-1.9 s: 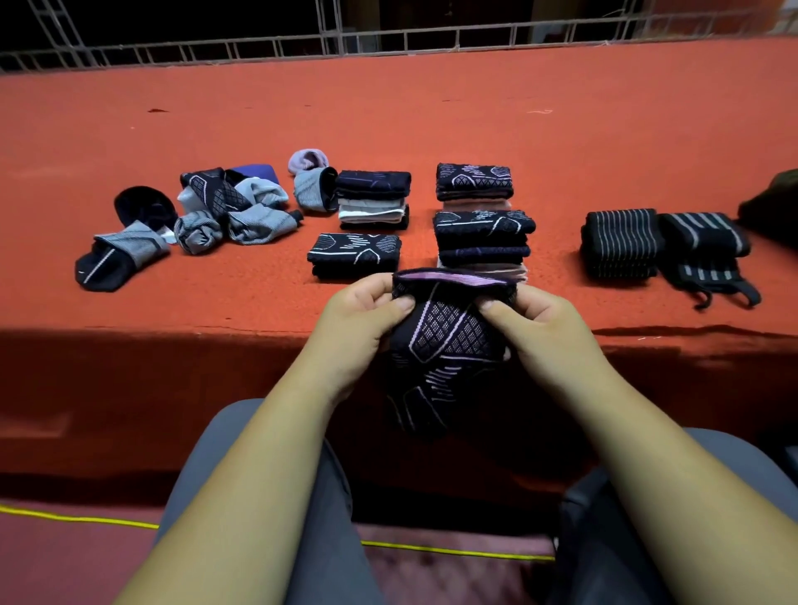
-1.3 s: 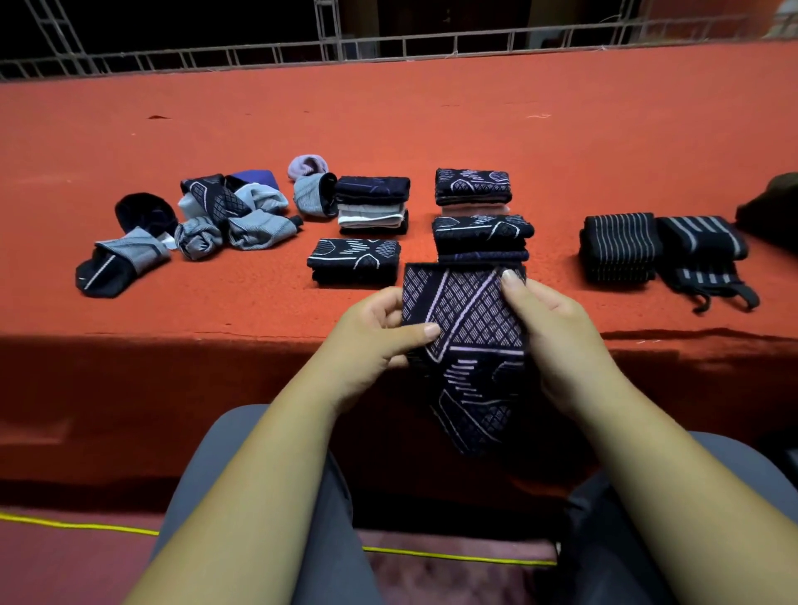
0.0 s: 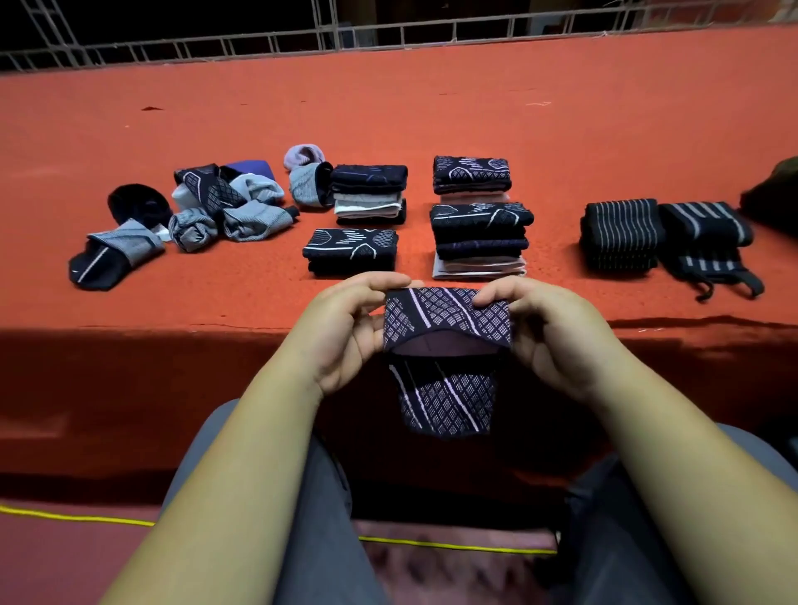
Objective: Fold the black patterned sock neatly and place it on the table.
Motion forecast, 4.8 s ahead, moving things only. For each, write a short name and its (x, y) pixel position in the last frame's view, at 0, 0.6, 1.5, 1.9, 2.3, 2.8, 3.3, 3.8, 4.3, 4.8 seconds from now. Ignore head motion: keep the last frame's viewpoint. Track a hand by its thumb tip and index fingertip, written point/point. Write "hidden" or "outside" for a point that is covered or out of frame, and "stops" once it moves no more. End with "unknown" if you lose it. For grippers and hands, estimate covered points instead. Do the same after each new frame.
black sock with purple pattern: (446, 349) (437, 338) (445, 301) (444, 314) (430, 288) (371, 243) (345, 226) (341, 227) (349, 228) (349, 228)
left hand: (381, 303)/(407, 285) (415, 310)/(417, 289) (409, 315)/(416, 283) (390, 275)/(422, 304) (404, 295)/(389, 269) (334, 249)/(332, 242) (313, 239)/(319, 219) (281, 239)/(287, 238) (279, 253)/(288, 236) (252, 240)/(253, 230)
right hand: (507, 316)/(477, 310) (464, 314)/(470, 270) (473, 312)/(459, 284) (485, 306)/(475, 295) (459, 309)/(460, 291) (403, 275)/(401, 249) (374, 247)/(367, 229) (373, 254)/(368, 228) (369, 303)/(368, 307) (385, 316)/(373, 321)

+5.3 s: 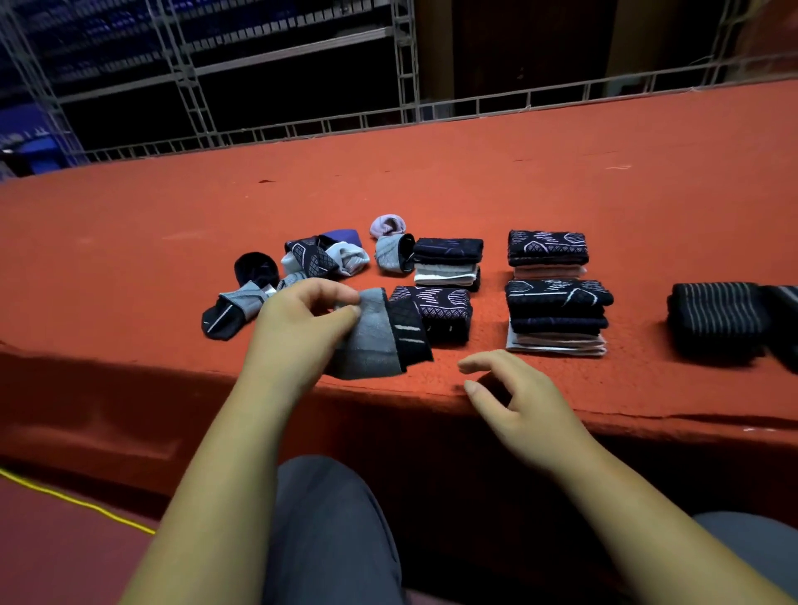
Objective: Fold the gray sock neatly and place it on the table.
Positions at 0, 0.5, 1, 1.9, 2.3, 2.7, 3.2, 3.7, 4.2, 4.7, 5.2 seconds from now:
gray and black patterned sock: (377, 333) (500, 399) (525, 417) (510, 398) (530, 361) (480, 429) (474, 423) (496, 432) (496, 481) (513, 453) (524, 463)
left hand: (353, 311)/(355, 304) (483, 373)/(486, 366) (525, 380)/(530, 384) (440, 391)/(444, 394) (399, 351)/(405, 357) (446, 361)/(449, 356) (450, 367)/(455, 357) (464, 379)/(475, 370) (443, 380)/(452, 373) (463, 380)/(472, 369) (498, 406)/(497, 388)
right hand: (469, 386)/(461, 371) (523, 382)/(516, 380) (541, 401)/(531, 394) (564, 366)/(552, 362) (653, 331)/(636, 333) (577, 367)/(567, 424) (498, 421)/(518, 386) (519, 402)/(504, 381) (540, 447)/(550, 461) (539, 395)/(522, 403) (525, 414)/(562, 422)

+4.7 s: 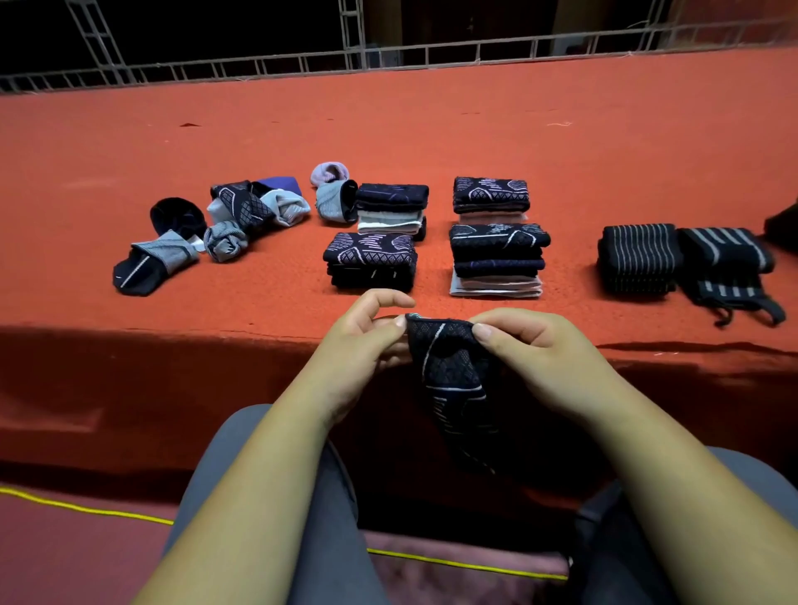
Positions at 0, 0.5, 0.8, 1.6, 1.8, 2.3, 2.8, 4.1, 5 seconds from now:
gray and black patterned sock: (455, 387) (466, 395) (468, 390) (457, 378) (439, 364) (448, 364) (439, 364) (433, 360) (437, 339)
left hand: (407, 320)/(416, 309) (442, 344)/(440, 326) (436, 345)/(438, 347) (423, 333)/(427, 319) (416, 322)/(418, 316) (431, 356)/(440, 333) (409, 336)/(420, 312) (416, 341)/(416, 316) (400, 329)/(416, 319)
right hand: (481, 329)/(464, 338) (466, 347)/(502, 353) (482, 344)/(498, 344) (493, 317)/(487, 285) (481, 322)/(473, 309) (496, 299)/(480, 320) (477, 333)/(459, 323) (453, 353)/(450, 330) (487, 351)/(454, 322)

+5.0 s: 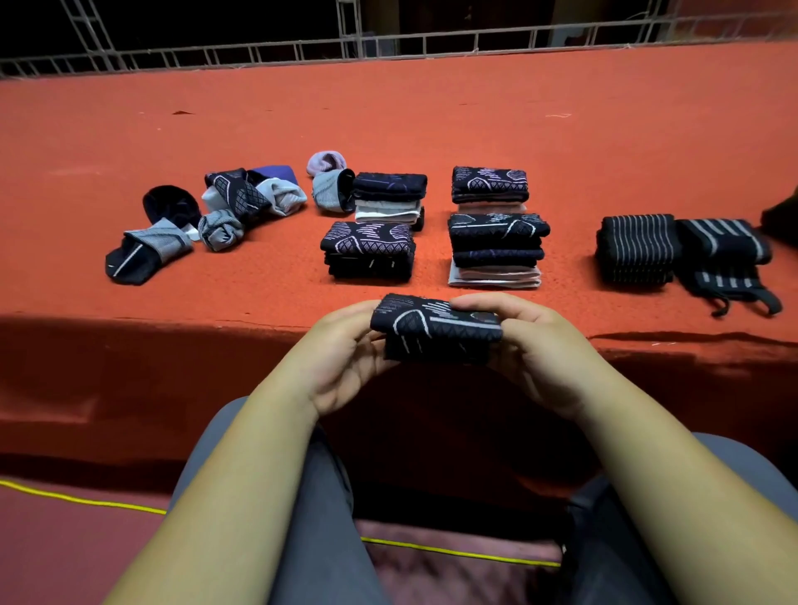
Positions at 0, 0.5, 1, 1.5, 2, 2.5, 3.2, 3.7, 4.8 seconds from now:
gray and black patterned sock: (436, 328) (439, 318) (413, 289) (383, 238) (365, 227) stops
gray and black patterned sock: (334, 191) (334, 191) (334, 191) (334, 191) (334, 191) (334, 191) (334, 191) (333, 191) (469, 265)
left hand: (399, 318)/(415, 308) (403, 323)/(405, 302) (374, 284)/(352, 278) (348, 262)/(346, 224) (327, 238)/(323, 219) (319, 252)/(327, 224) (336, 228)/(347, 205) (333, 214)/(326, 203) (449, 281)/(438, 297)
right hand: (486, 340)/(454, 311) (465, 327)/(469, 273) (454, 299)/(478, 286) (421, 253)/(427, 243) (399, 247)/(394, 220) (405, 258)/(406, 226) (391, 273)/(390, 277) (394, 273)/(395, 279) (489, 263)/(478, 269)

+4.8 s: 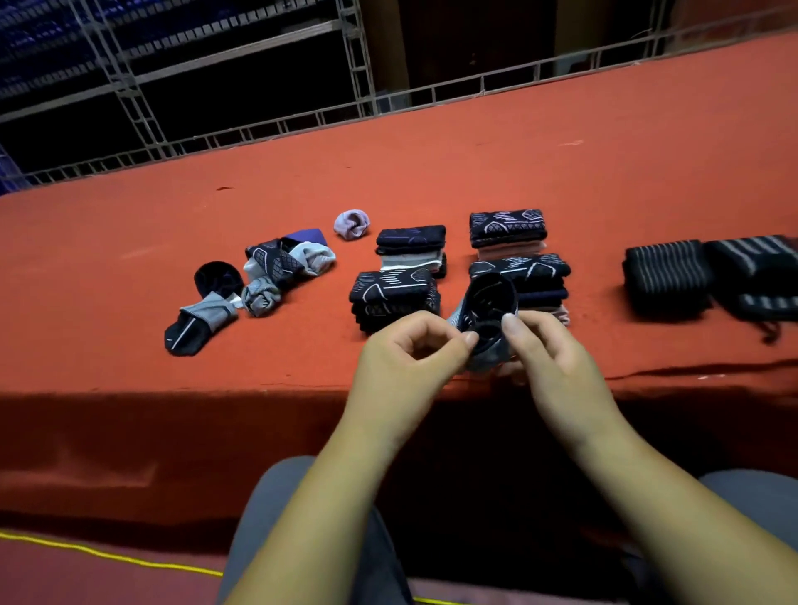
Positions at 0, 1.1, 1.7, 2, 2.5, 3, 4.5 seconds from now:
gray and black patterned sock: (486, 321) (464, 340) (480, 398) (472, 370) (516, 438) (489, 434) (476, 477)
left hand: (469, 338)/(460, 355) (358, 337)/(369, 332) (431, 391)/(426, 370) (384, 357)/(371, 355) (455, 404)/(460, 388) (470, 385)/(478, 377) (436, 412)/(452, 391)
right hand: (505, 319)/(498, 321) (598, 342)/(573, 345) (559, 352)/(550, 362) (583, 326)/(564, 337) (517, 388)/(518, 397) (523, 404)/(518, 364) (505, 403)/(488, 405)

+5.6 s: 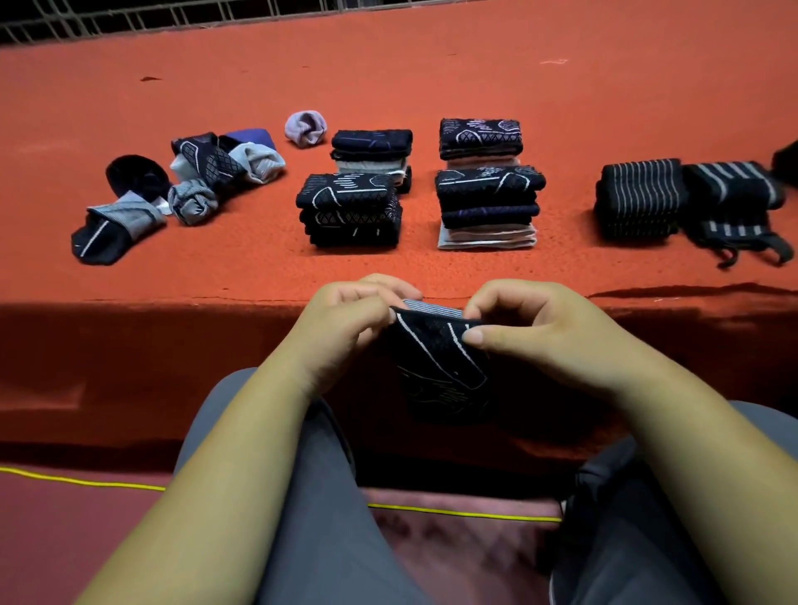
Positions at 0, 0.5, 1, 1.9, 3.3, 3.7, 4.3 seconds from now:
gray and black patterned sock: (440, 364) (450, 367) (477, 372) (459, 343) (454, 329) (453, 333) (459, 342)
left hand: (392, 316)/(407, 320) (393, 332)/(418, 327) (416, 358)/(424, 361) (420, 305)/(416, 283) (414, 305)/(428, 291) (404, 298)/(421, 271) (428, 322)/(415, 280)
right hand: (472, 341)/(475, 333) (486, 336)/(494, 340) (500, 330)/(506, 328) (475, 301)/(464, 285) (486, 297)/(472, 295) (492, 294)/(469, 268) (479, 320)/(485, 290)

